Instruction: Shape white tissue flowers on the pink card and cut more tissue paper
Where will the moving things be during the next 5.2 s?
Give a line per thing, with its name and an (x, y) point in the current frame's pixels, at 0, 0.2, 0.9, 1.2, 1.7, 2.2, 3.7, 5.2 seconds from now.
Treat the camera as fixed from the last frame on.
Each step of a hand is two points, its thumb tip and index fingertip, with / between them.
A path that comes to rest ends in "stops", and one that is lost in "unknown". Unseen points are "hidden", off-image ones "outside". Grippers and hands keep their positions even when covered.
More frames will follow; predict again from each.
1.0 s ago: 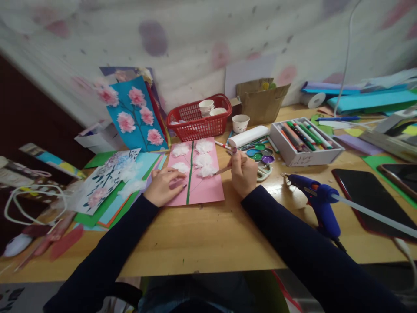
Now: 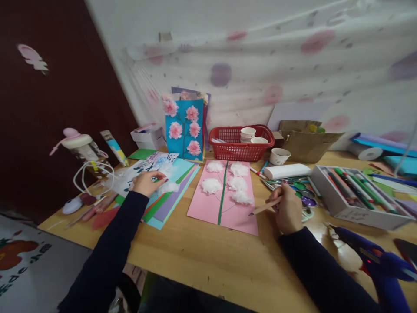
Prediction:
wooden pencil: (270, 204) (268, 204) (266, 205) (266, 205) (268, 193) (255, 190) (247, 197) (250, 208)
small white tissue piece: hidden hidden hidden (165, 168) (166, 164) (229, 191) (225, 196) (232, 214)
left hand: (165, 179)/(164, 177) (163, 176)/(162, 177) (159, 169)/(161, 163) (162, 171)/(162, 162) (165, 158)/(159, 151) (229, 199)/(224, 180) (223, 199)/(221, 183) (231, 214)/(229, 193)
right hand: (282, 183)/(276, 198) (277, 184)/(273, 199) (273, 184)/(270, 200) (274, 185)/(270, 200) (283, 180)/(270, 190) (270, 182)/(262, 188) (260, 186)/(251, 194) (260, 190)/(253, 204)

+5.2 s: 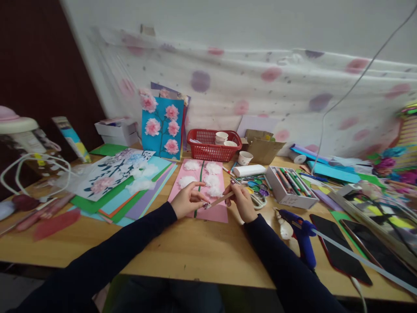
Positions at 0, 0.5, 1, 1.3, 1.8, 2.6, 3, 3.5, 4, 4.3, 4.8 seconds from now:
wooden pencil: (223, 198) (224, 199) (228, 196) (235, 192) (234, 196) (234, 193) (237, 192) (241, 193) (236, 196) (232, 195) (232, 194)
small white tissue piece: (208, 205) (207, 208) (208, 204) (210, 199) (210, 200) (211, 197) (218, 195) (219, 196) (217, 196) (216, 195) (214, 192)
left hand: (207, 205)/(206, 188) (210, 206)/(212, 191) (209, 201)/(207, 195) (208, 196)/(202, 196) (208, 199)/(204, 197) (213, 198)/(208, 194) (217, 195)/(218, 191) (214, 195)/(218, 195) (214, 195)/(217, 195) (214, 194)/(217, 195) (212, 200)/(214, 180)
right hand: (231, 182)/(225, 195) (230, 181)/(224, 196) (242, 178)/(234, 191) (251, 177)/(241, 190) (244, 182)/(235, 195) (243, 181)/(235, 193) (245, 180)/(237, 190) (249, 180)/(240, 191) (241, 183)/(234, 194) (237, 185)/(231, 194) (234, 184)/(229, 194)

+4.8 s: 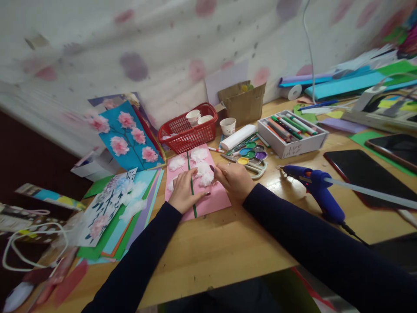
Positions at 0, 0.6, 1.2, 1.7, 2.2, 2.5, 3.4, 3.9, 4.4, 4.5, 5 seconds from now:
left hand: (205, 191)/(199, 170) (207, 197)/(196, 171) (206, 190)/(203, 181) (211, 196)/(208, 185) (199, 186)/(204, 180) (194, 183)/(206, 181) (204, 181)/(206, 182) stops
right hand: (213, 168)/(216, 178) (221, 160)/(221, 175) (233, 154)/(228, 169) (227, 158)/(224, 173) (222, 159)/(222, 174) (219, 159)/(219, 173) (220, 156)/(220, 172) (223, 158)/(221, 173) (217, 162)/(218, 176) stops

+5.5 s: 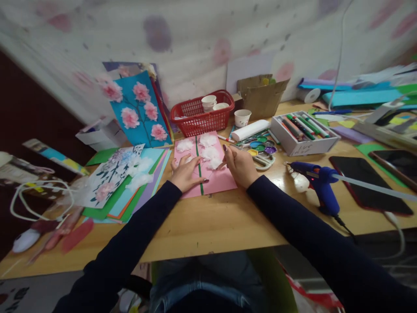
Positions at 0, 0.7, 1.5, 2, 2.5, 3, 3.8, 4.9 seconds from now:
wooden pencil: (223, 164) (236, 158) (228, 154) (229, 152) (229, 150) (230, 149) (222, 157) (226, 157)
small white tissue piece: hidden hidden hidden hidden (130, 165) (125, 161) (205, 164) (206, 169)
left hand: (206, 180)/(203, 160) (206, 181)/(203, 162) (125, 168)/(123, 173) (126, 168)/(123, 171) (123, 166)/(122, 170) (120, 159)/(115, 164) (203, 168)/(197, 157) (202, 172)/(199, 161)
right hand: (224, 149)/(224, 161) (243, 133)/(245, 150) (227, 146)/(231, 146) (228, 146)/(232, 146) (228, 145)/(232, 146) (229, 144)/(230, 145) (227, 145)/(222, 156) (232, 143)/(228, 155)

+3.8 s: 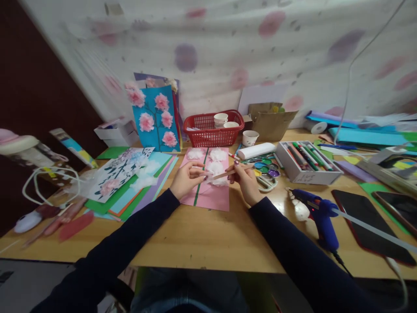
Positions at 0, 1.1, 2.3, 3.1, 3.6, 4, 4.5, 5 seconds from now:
wooden pencil: (227, 173) (231, 173) (237, 177) (235, 179) (230, 180) (228, 181) (234, 178) (236, 175)
small white tissue piece: (210, 177) (209, 181) (208, 180) (222, 186) (219, 184) (217, 182) hidden hidden
left hand: (207, 180)/(203, 168) (206, 184)/(205, 172) (207, 185)/(205, 172) (219, 185)/(219, 170) (219, 185)/(217, 169) (213, 193)/(206, 168) (212, 192)/(207, 169) (136, 169)/(133, 169)
right hand: (234, 162)/(227, 172) (239, 161)/(233, 172) (243, 161)/(237, 175) (240, 167)/(233, 178) (233, 170)/(230, 179) (229, 173)/(228, 181) (243, 166)/(236, 179) (244, 163)/(236, 176)

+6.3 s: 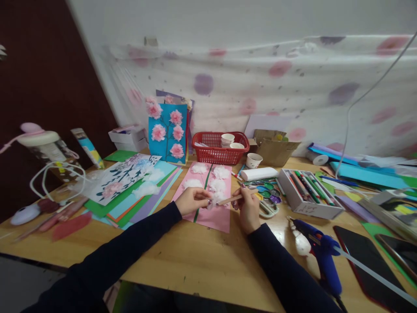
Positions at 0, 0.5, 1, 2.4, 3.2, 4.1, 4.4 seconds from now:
small white tissue piece: (215, 202) (215, 202) (213, 206) (214, 211) (216, 209) (223, 200) (225, 201)
left hand: (214, 204)/(211, 199) (214, 203)/(210, 197) (217, 205)/(214, 203) (217, 215)/(217, 210) (217, 212)/(216, 209) (220, 201)/(221, 198) (219, 203)/(220, 202)

